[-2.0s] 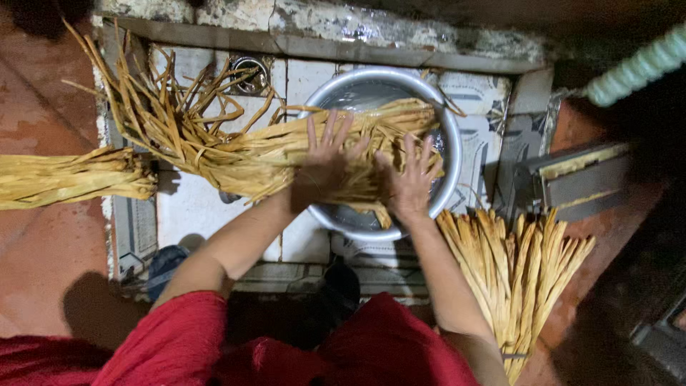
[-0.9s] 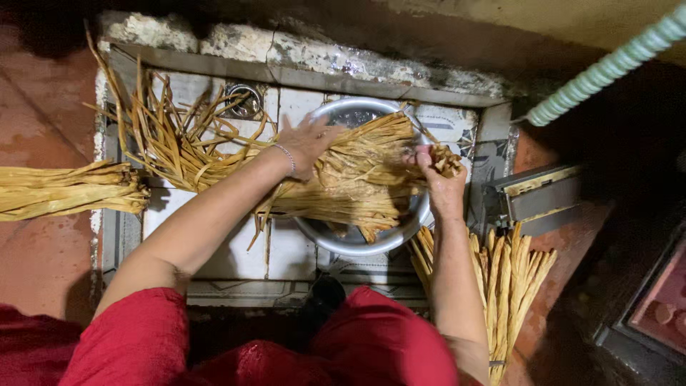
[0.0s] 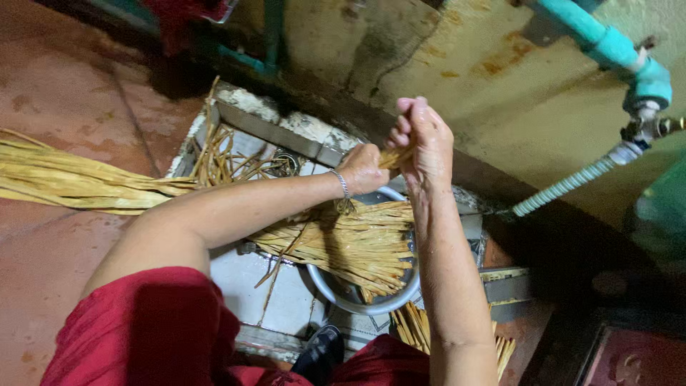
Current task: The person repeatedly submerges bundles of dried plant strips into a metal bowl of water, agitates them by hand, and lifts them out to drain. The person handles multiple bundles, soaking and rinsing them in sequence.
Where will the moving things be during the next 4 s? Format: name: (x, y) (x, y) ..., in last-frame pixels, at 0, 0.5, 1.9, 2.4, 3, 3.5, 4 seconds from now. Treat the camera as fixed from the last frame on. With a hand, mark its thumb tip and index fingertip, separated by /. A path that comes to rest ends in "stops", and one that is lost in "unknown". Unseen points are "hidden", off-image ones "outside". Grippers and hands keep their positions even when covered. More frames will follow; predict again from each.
large bundle of dried plant strips: (311, 238) (311, 238) (311, 238) (311, 238) (311, 238) (311, 238) (296, 227)
small bunch of dried plant strips: (384, 163) (331, 159) (327, 119) (97, 139) outside (8, 158) hidden
left hand: (393, 172)/(385, 170) (348, 168)/(345, 171) (197, 77)/(201, 62) unknown
right hand: (425, 98)/(404, 108) (365, 78)/(358, 114) (513, 176)/(486, 189) (254, 150)/(245, 166) (172, 195)/(175, 185) (294, 218)/(298, 210) (406, 257)/(408, 250)

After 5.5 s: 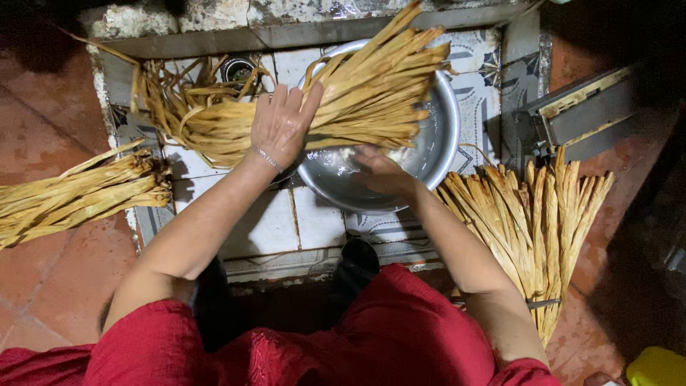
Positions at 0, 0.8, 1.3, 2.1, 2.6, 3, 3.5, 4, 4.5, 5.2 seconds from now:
large bundle of dried plant strips: (295, 116) (284, 159) stops
small bunch of dried plant strips: hidden hidden (379, 97) (452, 163) (445, 149) (385, 102) (390, 117) (412, 106) (408, 95) (447, 151)
left hand: (299, 118)/(315, 89) (304, 181)/(322, 142) (436, 93)/(430, 95) (422, 185)/(416, 186) (300, 166)/(288, 166) (288, 172)/(300, 171) (321, 138)/(325, 128) (406, 103)/(408, 105) (435, 113)/(434, 113) (355, 192)/(348, 189)
right hand: (356, 179)/(352, 160) (416, 96)/(420, 95) (455, 82)/(443, 77) (631, 99)/(629, 97) outside (531, 72)/(515, 66) (518, 75)/(507, 76) (475, 51)/(466, 49) (473, 63)/(457, 63) (613, 85)/(605, 97)

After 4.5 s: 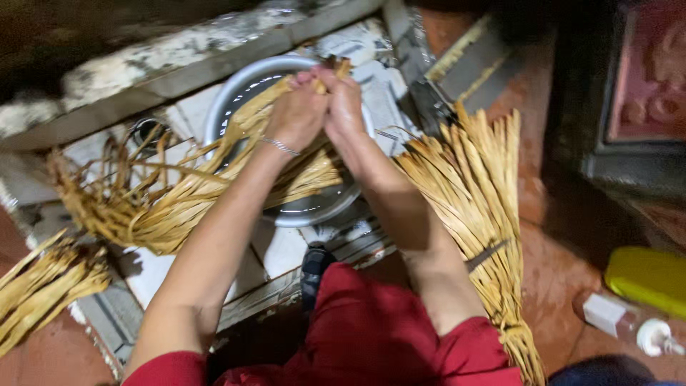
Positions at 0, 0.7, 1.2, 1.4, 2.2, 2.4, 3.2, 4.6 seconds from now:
small bunch of dried plant strips: (289, 102) (349, 140) (337, 135) (378, 141) (321, 169) (312, 168) (303, 145) (344, 125)
left hand: (322, 110)/(323, 110) (272, 207)/(265, 207) (174, 236)/(172, 231) (163, 222)/(165, 213) (239, 140)/(241, 141) (254, 175)/(256, 168) (315, 66)/(315, 53) (325, 150)/(322, 149)
right hand: (332, 55)/(319, 59) (470, 34)/(467, 47) (483, 31)/(482, 31) (441, 33)/(435, 39) (309, 103)/(292, 114) (311, 82)/(299, 86) (314, 44)/(291, 44) (443, 11)/(447, 7)

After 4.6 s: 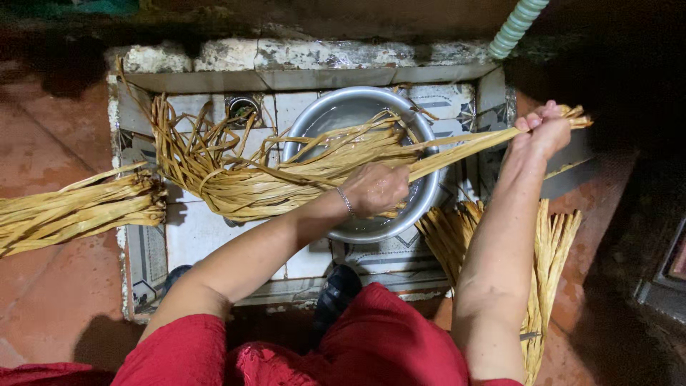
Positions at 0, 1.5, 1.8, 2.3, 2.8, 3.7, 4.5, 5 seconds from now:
small bunch of dried plant strips: (423, 166) (434, 215) (401, 210) (395, 184) (397, 176) (439, 174) (461, 194) (476, 233)
left hand: (407, 181)/(401, 179) (322, 141)/(318, 131) (326, 120)/(321, 119) (364, 159)/(362, 144) (451, 103)/(439, 108) (416, 187)/(408, 183) (277, 219)/(275, 217) (339, 146)/(340, 144)
right hand: (548, 103)/(553, 101) (476, 123)/(495, 119) (408, 127)/(394, 137) (439, 103)/(437, 102) (464, 83)/(444, 79) (549, 113)/(548, 110) (663, 147)/(652, 154) (622, 150)/(616, 170)

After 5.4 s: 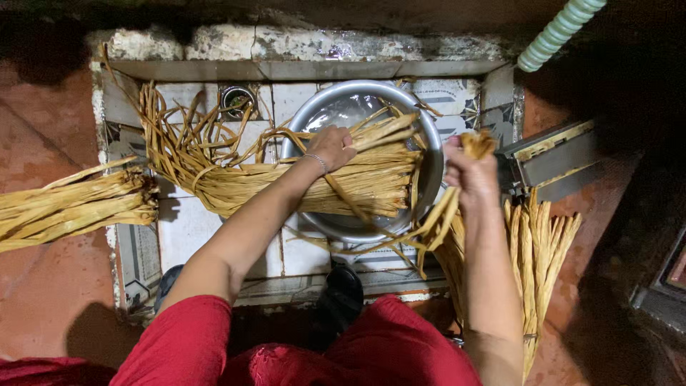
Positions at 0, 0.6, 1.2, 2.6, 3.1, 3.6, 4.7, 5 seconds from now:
small bunch of dried plant strips: (434, 225) (400, 201) (393, 189) (458, 203) (427, 215) (407, 181) (440, 175) (451, 181)
left hand: (351, 151)/(346, 147) (369, 145)/(368, 121) (443, 117)/(440, 124) (297, 163)/(299, 156) (352, 149)/(350, 149) (414, 118)/(410, 106) (397, 198)/(390, 199) (331, 235)/(332, 229)
right hand: (450, 144)/(454, 143) (436, 120)/(436, 122) (460, 106)/(452, 103) (566, 141)/(547, 145) (441, 137)/(431, 146) (439, 96)/(435, 92) (579, 111)/(564, 113) (610, 134)/(604, 135)

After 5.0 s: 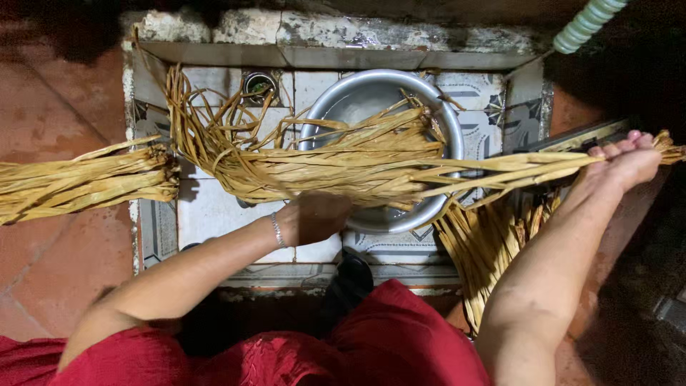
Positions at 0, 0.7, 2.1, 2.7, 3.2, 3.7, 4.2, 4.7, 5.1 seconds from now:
small bunch of dried plant strips: (472, 174) (467, 184) (430, 172) (436, 166) (467, 156) (499, 147) (506, 167) (514, 106) (383, 119)
left hand: (346, 220)/(348, 214) (278, 214)/(269, 214) (397, 160)/(397, 147) (460, 126)/(453, 118) (378, 189)/(371, 195) (305, 192)/(305, 174) (470, 226)/(496, 168) (348, 108)/(349, 96) (365, 123)/(383, 100)
right hand: (647, 133)/(639, 133) (660, 156)/(652, 157) (485, 97)/(482, 95) (518, 69)/(492, 80) (643, 96)/(644, 99) outside outside outside (425, 141)/(442, 117)

